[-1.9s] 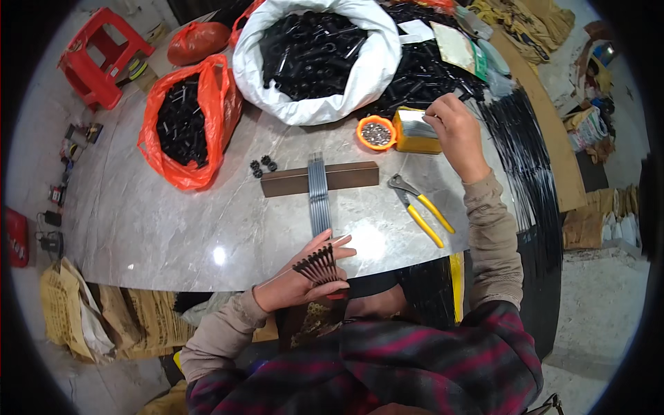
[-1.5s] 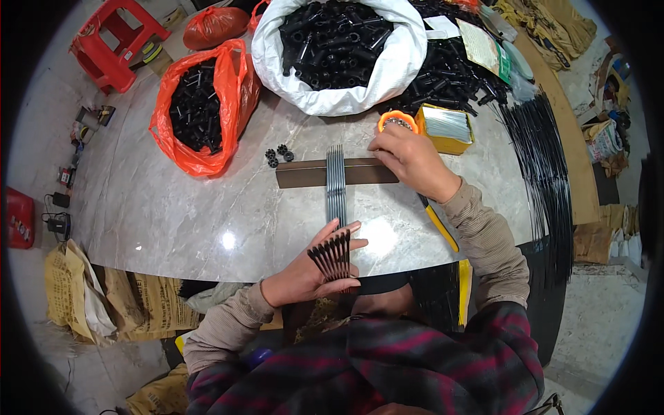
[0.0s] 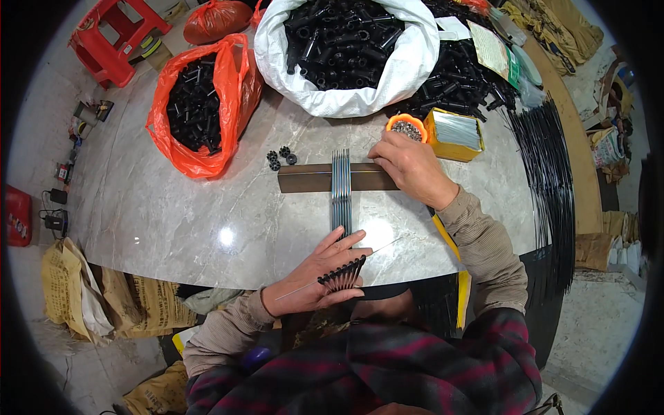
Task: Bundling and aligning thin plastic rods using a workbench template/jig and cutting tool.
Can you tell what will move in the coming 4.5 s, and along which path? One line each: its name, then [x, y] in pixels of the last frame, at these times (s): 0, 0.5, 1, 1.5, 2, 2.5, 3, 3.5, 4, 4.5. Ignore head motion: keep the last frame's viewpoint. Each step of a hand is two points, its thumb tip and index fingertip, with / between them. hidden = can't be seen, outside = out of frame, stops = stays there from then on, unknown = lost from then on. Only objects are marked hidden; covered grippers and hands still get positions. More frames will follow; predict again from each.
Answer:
right hand: [381, 160]/[377, 156] [382, 161]/[379, 155] [381, 160]/[376, 156] [381, 159]/[371, 153] [382, 162]/[374, 153] [383, 158]/[373, 149] [381, 157]/[373, 148] [378, 160]/[368, 151] [378, 159]/[366, 151] [373, 160]/[360, 152]

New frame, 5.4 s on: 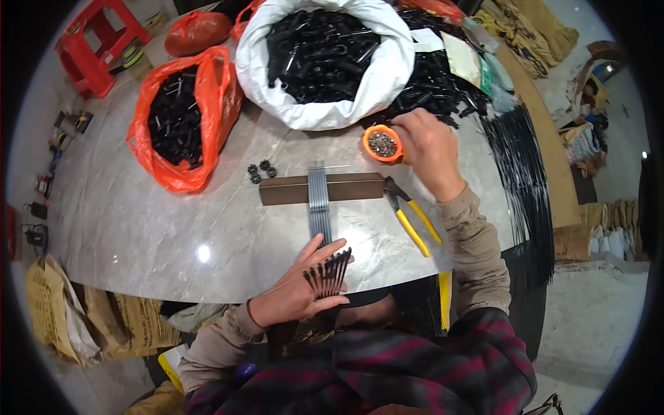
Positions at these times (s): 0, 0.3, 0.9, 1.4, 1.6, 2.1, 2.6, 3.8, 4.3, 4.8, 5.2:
thin metal wire pin: hidden [428, 134] [376, 138] [340, 165] [339, 165] [337, 165] [335, 166] [333, 166] stops
left hand: [346, 307]/[340, 295] [347, 306]/[342, 294] [348, 306]/[341, 292] [347, 306]/[342, 293] [348, 306]/[342, 293] [349, 305]/[344, 294] [349, 305]/[343, 293] [349, 304]/[344, 293] [349, 304]/[344, 293] [346, 304]/[354, 275] [346, 305]/[354, 274]
right hand: [399, 131]/[400, 125] [437, 138]/[440, 136] [391, 141]/[393, 137] [357, 160]/[354, 154] [357, 160]/[353, 155] [355, 161]/[352, 155] [354, 161]/[351, 156] [353, 161]/[348, 156] [353, 161]/[346, 156] [356, 163]/[342, 156] [352, 164]/[340, 157]

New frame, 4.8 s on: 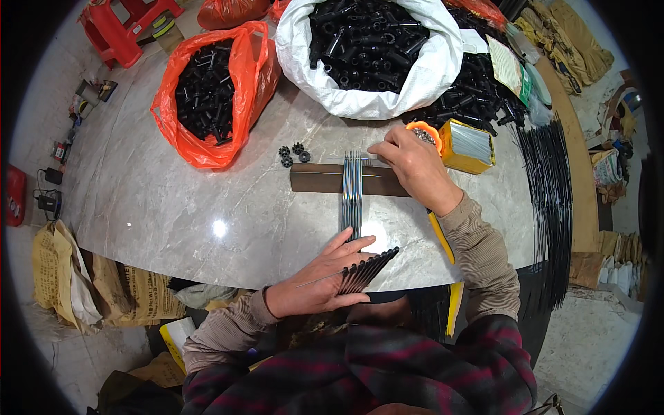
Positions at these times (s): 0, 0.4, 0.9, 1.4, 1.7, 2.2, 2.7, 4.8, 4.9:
bundle of thin black rods: [352, 222] [352, 221] [352, 221] [351, 220] [352, 221] [350, 221] [354, 221] [306, 303] [304, 302]
left hand: [365, 303]/[376, 273] [364, 303]/[377, 273] [364, 302]/[376, 274] [364, 302]/[375, 275] [362, 301]/[375, 274] [368, 299]/[371, 276] [368, 302]/[374, 276] [392, 331]/[389, 311] [392, 324]/[389, 310]
right hand: [390, 158]/[377, 149] [387, 158]/[375, 149] [387, 160]/[373, 149] [387, 159]/[370, 148] [381, 160]/[362, 148] [372, 161]/[349, 144] [360, 171]/[333, 159] [410, 315]/[415, 300] [412, 318]/[420, 304]

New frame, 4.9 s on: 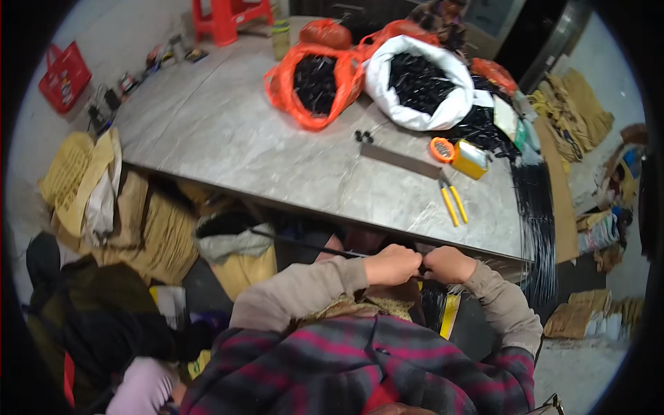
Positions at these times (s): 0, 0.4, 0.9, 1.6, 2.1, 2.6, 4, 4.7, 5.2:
bundle of thin black rods: [337, 252] [353, 255] [452, 198] [519, 231] [533, 230] [415, 212] [387, 251] [389, 247] [380, 257]
left hand: [410, 276]/[409, 264] [436, 274]/[434, 266] [450, 215]/[450, 222] [521, 239]/[517, 237] [518, 248]/[501, 242] [421, 236]/[427, 240] [388, 266]/[392, 272] [355, 232]/[393, 253] [383, 220]/[394, 226]
right hand: [424, 280]/[430, 271] [448, 270]/[448, 258] [393, 281]/[393, 263] [373, 255]/[373, 238] [372, 279]/[369, 262] [359, 287]/[358, 282] [407, 272]/[401, 264] [425, 209]/[397, 192] [426, 229]/[417, 203]

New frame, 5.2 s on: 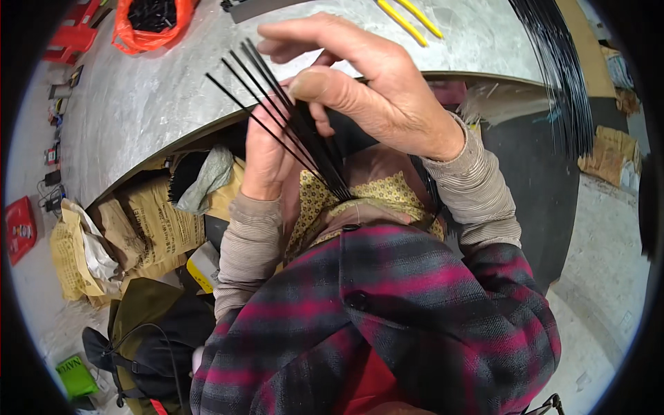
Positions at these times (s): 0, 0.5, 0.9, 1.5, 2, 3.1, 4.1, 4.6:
bundle of thin black rods: [306, 140] [287, 168] [298, 158] [308, 162] [305, 149] [300, 156] [296, 167] [296, 166]
thin metal wire pin: hidden hidden hidden hidden outside [357, 43] [339, 132] [340, 132]
left hand: [280, 88]/[311, 85] [268, 105]/[292, 113] [298, 107]/[322, 118] [306, 115]/[316, 125] [312, 106]/[324, 115] [314, 117]/[326, 124] [318, 127]/[329, 138] [318, 127]/[331, 137]
right hand: [298, 83]/[274, 43] [414, 76]/[385, 74] [358, 119]/[347, 104] [341, 114]/[341, 106] outside [367, 40]/[371, 42] [361, 132]/[361, 128] [360, 130]/[359, 128]

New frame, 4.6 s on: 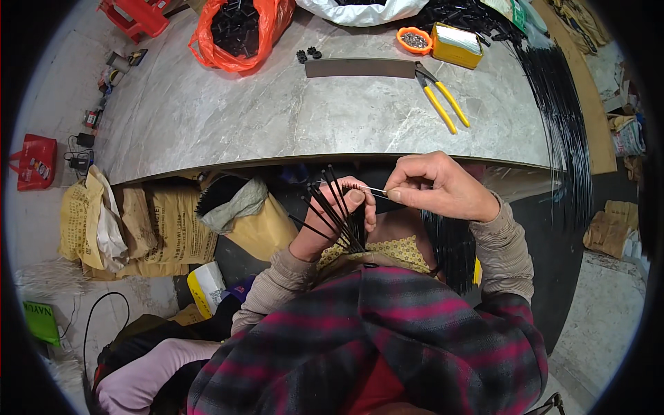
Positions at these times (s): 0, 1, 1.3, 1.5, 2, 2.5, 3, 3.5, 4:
bundle of thin black rods: [338, 215] [334, 214] [334, 215] [335, 215] [335, 216] [341, 214] [345, 210] [353, 208] [360, 188]
thin metal wire pin: [380, 196] [372, 192] [370, 192] [368, 191] [362, 189] [350, 185] [345, 181] [351, 175] hidden
left hand: [362, 189]/[369, 198] [360, 189]/[367, 197] [360, 190]/[366, 200] [361, 190]/[367, 198] [360, 191]/[369, 201] [367, 189]/[374, 208] [361, 192]/[372, 201] [364, 209]/[366, 210] [334, 198]/[325, 169]
right hand: [395, 198]/[394, 196] [386, 196]/[385, 197] [385, 194]/[386, 198] [382, 193]/[384, 197] [374, 194]/[372, 194] [358, 184]/[363, 188] [397, 198]/[380, 170] [359, 183]/[348, 175] [359, 171]/[348, 171]

